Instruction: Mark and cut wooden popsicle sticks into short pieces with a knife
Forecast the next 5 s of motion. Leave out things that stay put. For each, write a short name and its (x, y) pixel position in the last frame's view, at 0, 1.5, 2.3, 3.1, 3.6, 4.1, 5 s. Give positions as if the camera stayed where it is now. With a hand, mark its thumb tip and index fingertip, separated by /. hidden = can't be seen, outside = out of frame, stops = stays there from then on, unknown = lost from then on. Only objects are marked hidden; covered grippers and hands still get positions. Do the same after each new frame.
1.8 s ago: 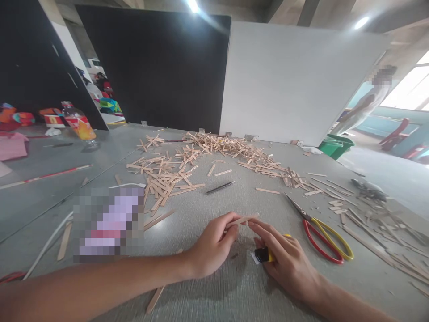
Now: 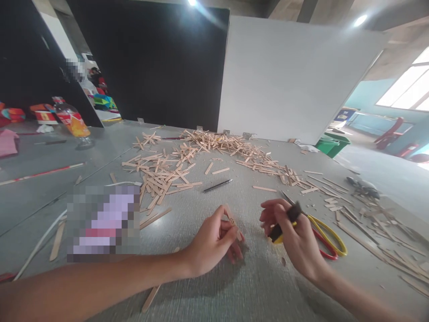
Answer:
marked wooden popsicle stick: (234, 224) (226, 215) stops
yellow and black utility knife: (285, 223) (264, 236) (263, 239) (261, 239) stops
left hand: (244, 225)/(233, 227) (237, 219)/(232, 218) (237, 219)/(231, 213) (236, 217)/(230, 214) (235, 217)/(229, 214) (237, 218)/(230, 214) (236, 221)/(231, 215)
right hand: (271, 211)/(261, 214) (268, 241)/(250, 221) (270, 245)/(250, 221) (269, 247)/(249, 223) (269, 247)/(248, 222) (269, 246)/(248, 222) (267, 251)/(247, 221)

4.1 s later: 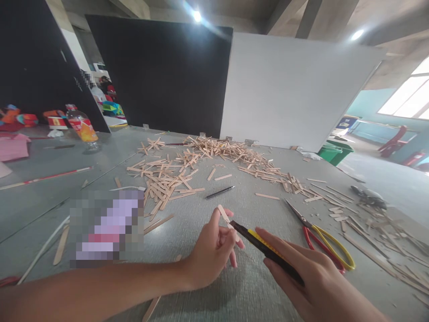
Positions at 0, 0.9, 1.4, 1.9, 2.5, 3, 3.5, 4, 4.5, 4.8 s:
marked wooden popsicle stick: (229, 223) (229, 225) (233, 235) (230, 233) (230, 233) (230, 234) (234, 236) (223, 224) (227, 225) (230, 228)
yellow and black utility knife: (266, 249) (265, 252) (274, 260) (268, 257) (263, 260) (265, 263) (275, 257) (250, 244) (258, 245) (265, 246)
left hand: (241, 226)/(233, 221) (240, 229)/(234, 223) (244, 245)/(240, 224) (241, 243)/(238, 219) (239, 244)/(237, 218) (241, 247)/(237, 218) (243, 247)/(238, 216) (236, 227)/(225, 206) (239, 231)/(228, 207) (240, 235)/(232, 210)
right hand: (274, 256)/(252, 230) (271, 261)/(251, 230) (278, 269)/(252, 239) (272, 263)/(249, 237) (274, 262)/(248, 236) (274, 270)/(248, 241) (274, 263)/(250, 239) (256, 254)/(239, 229) (263, 253)/(243, 228) (273, 252)/(250, 230)

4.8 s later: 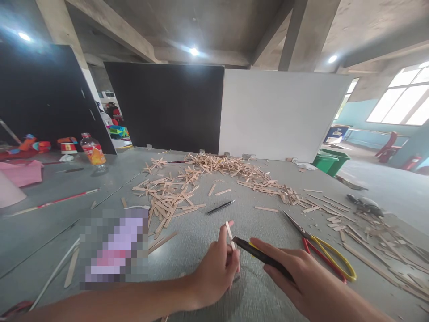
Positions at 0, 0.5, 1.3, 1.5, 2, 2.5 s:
yellow and black utility knife: (264, 257) (263, 256) (270, 255) (273, 254) (288, 238) (268, 250)
left hand: (242, 248)/(234, 224) (242, 249)/(235, 226) (244, 252)/(241, 228) (244, 255)/(243, 234) (240, 247)/(243, 244) (234, 253)/(231, 248)
right hand: (271, 262)/(249, 241) (270, 259)/(250, 242) (275, 261)/(255, 240) (276, 258)/(258, 240) (286, 244)/(272, 227) (274, 257)/(263, 239)

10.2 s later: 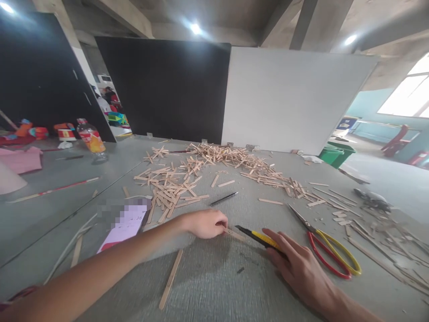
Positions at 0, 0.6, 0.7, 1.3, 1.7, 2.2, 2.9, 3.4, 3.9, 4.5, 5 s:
marked wooden popsicle stick: (229, 231) (248, 191) (250, 193) (252, 198) (234, 230) (233, 251) (235, 255) stops
yellow and black utility knife: (263, 240) (280, 241) (280, 242) (279, 242) (284, 243) (267, 265) stops
left hand: (230, 235)/(226, 232) (244, 196)/(249, 207) (245, 197)/(250, 210) (248, 201)/(249, 223) (230, 224)/(225, 240) (227, 245)/(223, 260) (231, 253)/(223, 264) (232, 255)/(225, 267) stops
right hand: (272, 249)/(264, 233) (285, 247)/(277, 236) (284, 247)/(277, 236) (282, 247)/(275, 237) (285, 252)/(272, 230) (273, 272)/(253, 252) (274, 272)/(253, 253) (275, 271)/(255, 252) (276, 272)/(254, 254) (278, 275)/(256, 256) (278, 271)/(256, 252)

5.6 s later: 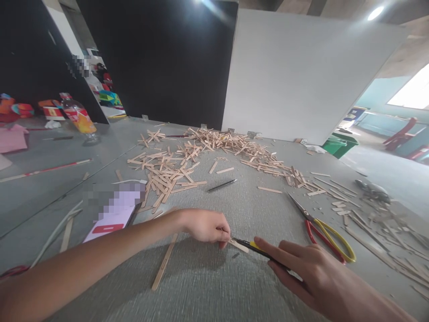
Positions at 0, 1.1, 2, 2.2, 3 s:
marked wooden popsicle stick: (232, 241) (237, 241) (237, 242) (237, 247) (237, 249)
yellow and black utility knife: (265, 253) (266, 252) (267, 252) (273, 261) (272, 264)
left hand: (228, 243)/(221, 254) (229, 237)/(222, 245) (232, 240)/(219, 245) (231, 245)/(224, 253) (232, 248)/(225, 256)
right hand: (274, 260)/(252, 241) (274, 258)/(253, 238) (275, 260)/(253, 240) (281, 272)/(258, 250) (284, 277)/(259, 255)

